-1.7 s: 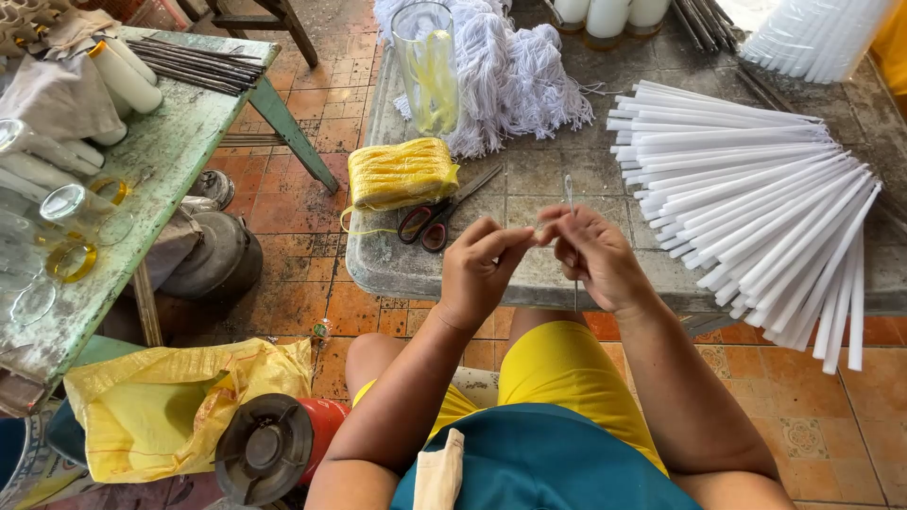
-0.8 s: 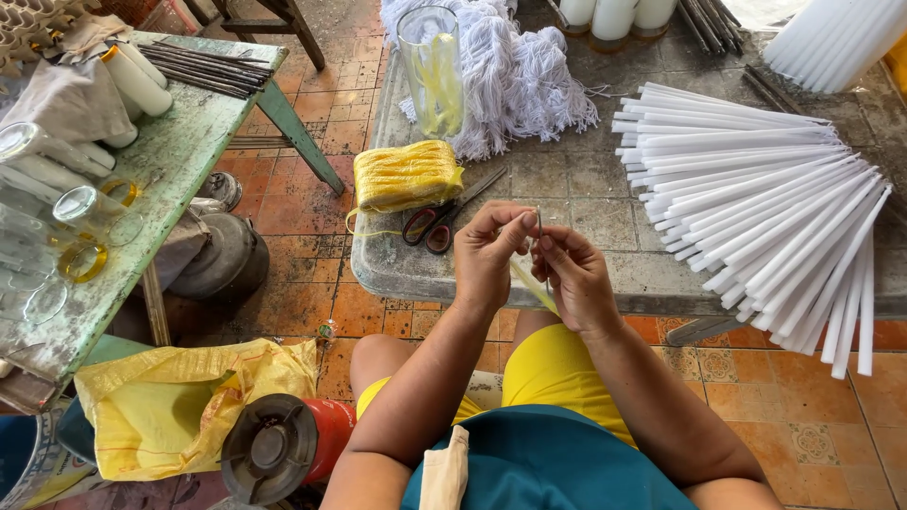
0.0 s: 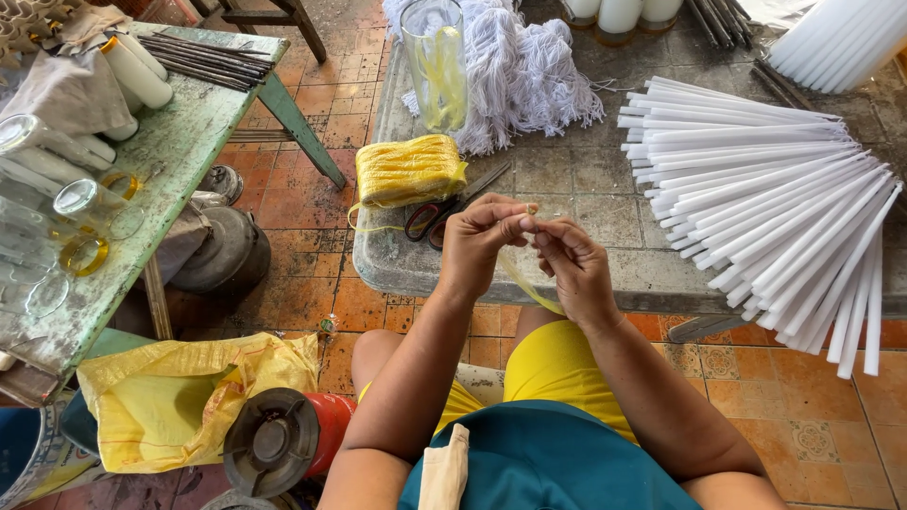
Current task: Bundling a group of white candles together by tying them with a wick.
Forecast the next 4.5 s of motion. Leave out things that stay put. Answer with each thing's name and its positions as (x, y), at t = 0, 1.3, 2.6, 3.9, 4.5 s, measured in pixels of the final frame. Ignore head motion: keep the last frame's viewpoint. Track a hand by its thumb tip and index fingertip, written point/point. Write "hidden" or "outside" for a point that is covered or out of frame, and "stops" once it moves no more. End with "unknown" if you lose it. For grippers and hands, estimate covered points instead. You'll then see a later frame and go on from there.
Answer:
long metal needle: (540, 248) (570, 243) (546, 257) (509, 202) (500, 186)
yellow tying string: (522, 280) (537, 238) (524, 281) (458, 203) (496, 184)
left hand: (532, 219)/(526, 207) (524, 228)/(526, 226) (532, 205)/(529, 199) (508, 223)/(511, 209) (544, 250)/(543, 231)
right hand: (540, 236)/(531, 225) (556, 217)/(540, 209) (537, 231)/(529, 216) (484, 169)/(494, 148) outside

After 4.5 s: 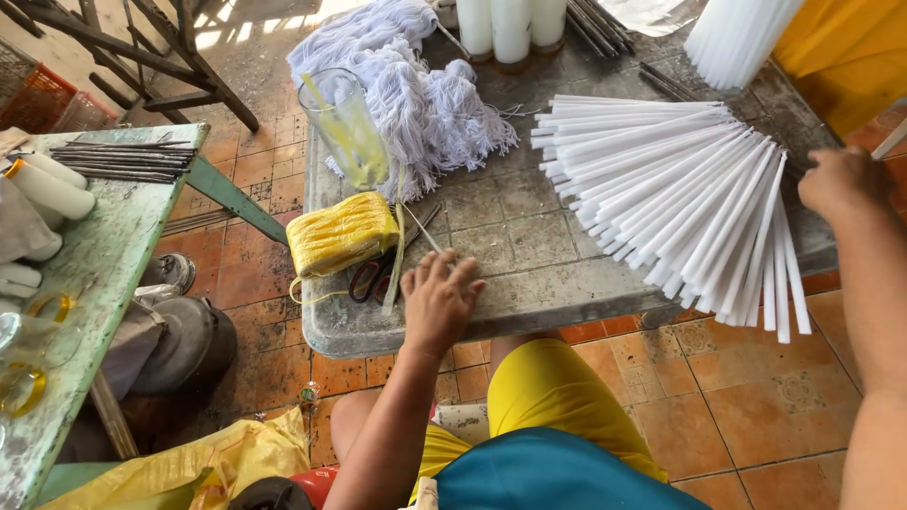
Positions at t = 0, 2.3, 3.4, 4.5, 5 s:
long metal needle: (422, 229) (422, 229) (422, 229) (422, 229) (381, 181)
yellow tying string: (397, 255) (397, 255) (397, 255) (397, 255) (348, 267)
bunch of white candles: (652, 177) (533, 186) (530, 219) (532, 207) (546, 195)
thin wooden stick: (787, 159) (570, 81) (751, 114) (634, 118) (644, 103)
left hand: (483, 284)/(479, 265) (359, 92)/(340, 89) (507, 131)/(512, 119) (409, 210)/(416, 200) (345, 181)/(362, 181)
right hand: (812, 172)/(809, 152) (721, 74)/(698, 54) (556, 134)/(555, 113) (768, 119)/(780, 107) (769, 105)/(784, 96)

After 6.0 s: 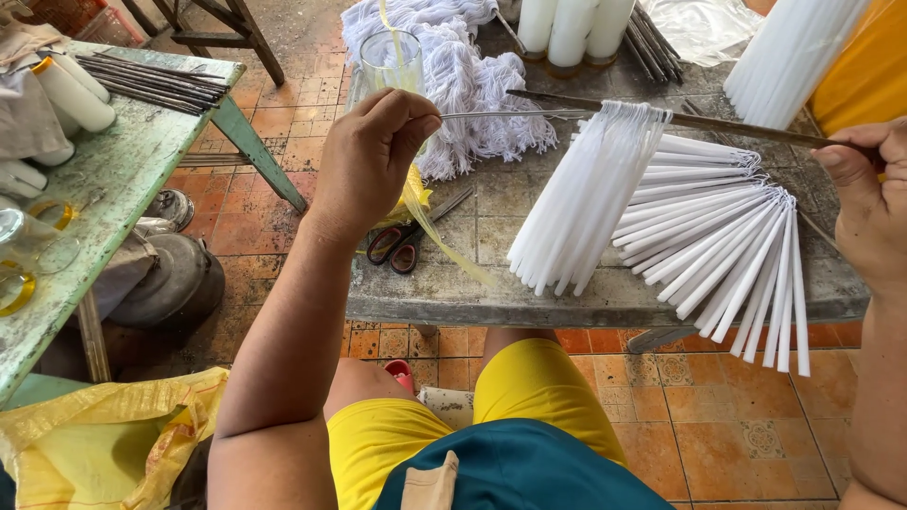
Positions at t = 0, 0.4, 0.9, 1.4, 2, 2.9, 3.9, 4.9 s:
long metal needle: (510, 113) (507, 109) (511, 110) (519, 106) (549, 111) (531, 68) (589, 77) (645, 122)
yellow tying string: (422, 220) (426, 217) (433, 217) (431, 211) (442, 207) (474, 212) (559, 135) (492, 94)
bunch of white candles: (587, 198) (586, 199) (584, 202) (585, 200) (575, 202) (518, 193) (546, 183) (544, 237)
thin wooden stick: (694, 122) (700, 122) (701, 125) (701, 125) (686, 125) (848, 97) (663, 59) (663, 59)
left hand: (431, 118)/(430, 122) (426, 111)/(426, 111) (432, 105)/(430, 109) (443, 102)/(439, 110) (463, 103)/(462, 109) (462, 110)/(464, 104) (495, 122)/(492, 120) (659, 104)/(651, 106)
right hand: (829, 142)/(842, 141) (825, 142)/(839, 140) (816, 145)/(834, 140) (818, 143)/(834, 140) (796, 135)/(812, 138) (842, 124)/(821, 108) (678, 34)/outside (610, 52)/(621, 57)

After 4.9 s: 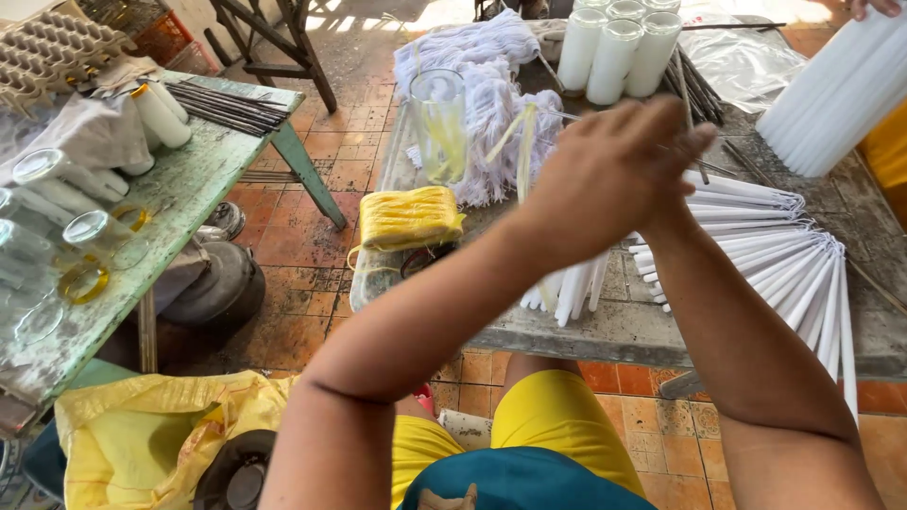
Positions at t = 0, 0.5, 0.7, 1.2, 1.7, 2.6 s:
long metal needle: (657, 171) (698, 189) (742, 223) (650, 270) (485, 260) (499, 295)
yellow tying string: (526, 135) (521, 99) (571, 116) (670, 150) (675, 150) (619, 85)
bunch of white candles: (570, 269) (567, 224) (564, 228) (571, 215) (573, 236) (572, 241)
left hand: (684, 151)/(677, 152) (813, 259)/(818, 278) (863, 303)/(880, 338) (637, 307)/(661, 260) (465, 307)/(479, 289) (656, 27)/(664, 42)
right hand: (643, 99)/(654, 104) (568, 127)/(568, 102) (567, 127)/(567, 100) (595, 127)/(593, 118) (596, 128)/(593, 117) (593, 73)/(560, 102)

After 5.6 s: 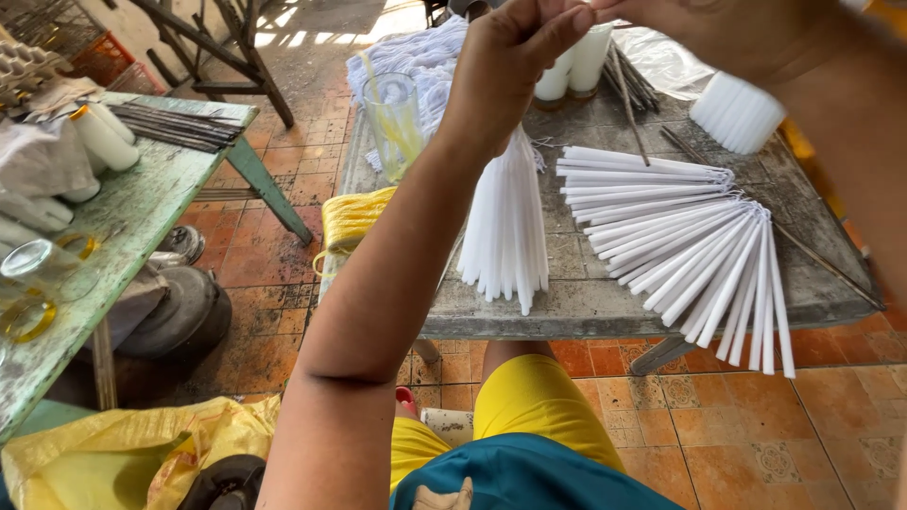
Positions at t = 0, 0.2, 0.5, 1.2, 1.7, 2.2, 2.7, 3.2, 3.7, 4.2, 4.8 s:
yellow tying string: hidden (594, 18) (612, 65) (557, 74) (558, 62) (546, 73) (562, 56) (568, 43) (537, 72) (527, 76) (489, 65)
bunch of white candles: (506, 227) (504, 222) (506, 223) (506, 228) (503, 232) (508, 230) (507, 231) (508, 235) (511, 221) (507, 217) (498, 210)
left hand: (586, 18)/(588, 20) (583, 24)/(584, 33) (604, 61)/(605, 62) (553, 62)/(556, 62) (548, 70)/(551, 77) (541, 70)/(552, 59) (553, 65)/(556, 62) (561, 61)/(564, 59) (542, 43)/(540, 46) (506, 69)/(501, 76) (487, 24)/(500, 39)

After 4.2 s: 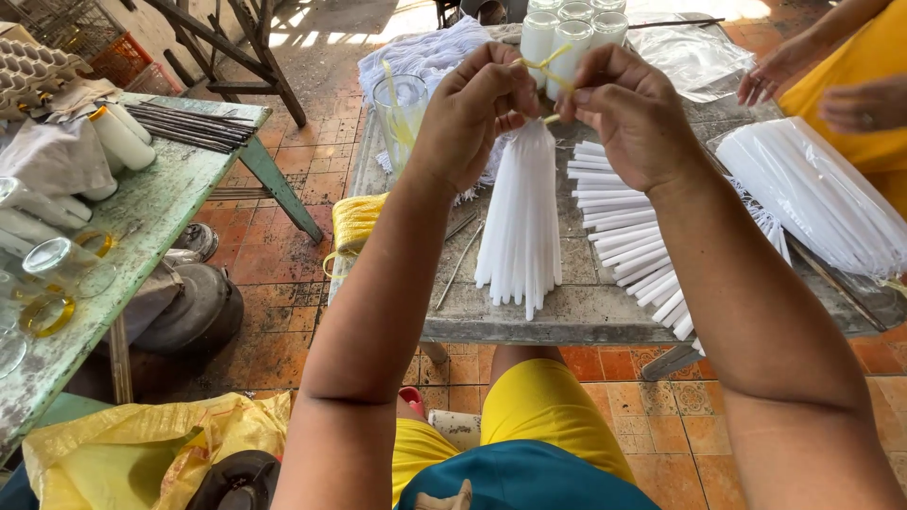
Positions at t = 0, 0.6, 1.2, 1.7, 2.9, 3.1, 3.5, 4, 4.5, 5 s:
yellow tying string: (546, 78) (504, 68) (468, 92) hidden (540, 213) stops
bunch of white candles: (522, 220) (509, 215) (472, 245) (578, 120) (579, 157) stops
yellow tying string: (394, 102) (394, 102) (394, 102) (394, 102) (394, 102) (395, 86) (381, 31) (479, 333) (480, 374) (478, 373)
left hand: (524, 71)/(519, 79) (507, 27)/(520, 42) outside/(459, 27) (559, 25)/(546, 34) (372, 73)/(375, 88) (395, 69)/(378, 91) (396, 59)/(400, 60) (469, 342)/(466, 342) (457, 385)/(458, 396) (387, 387)/(403, 346)
right hand: (574, 102)/(577, 85) (764, 81)/(770, 71) (805, 282)/(800, 277) (720, 306)/(723, 291) unknown

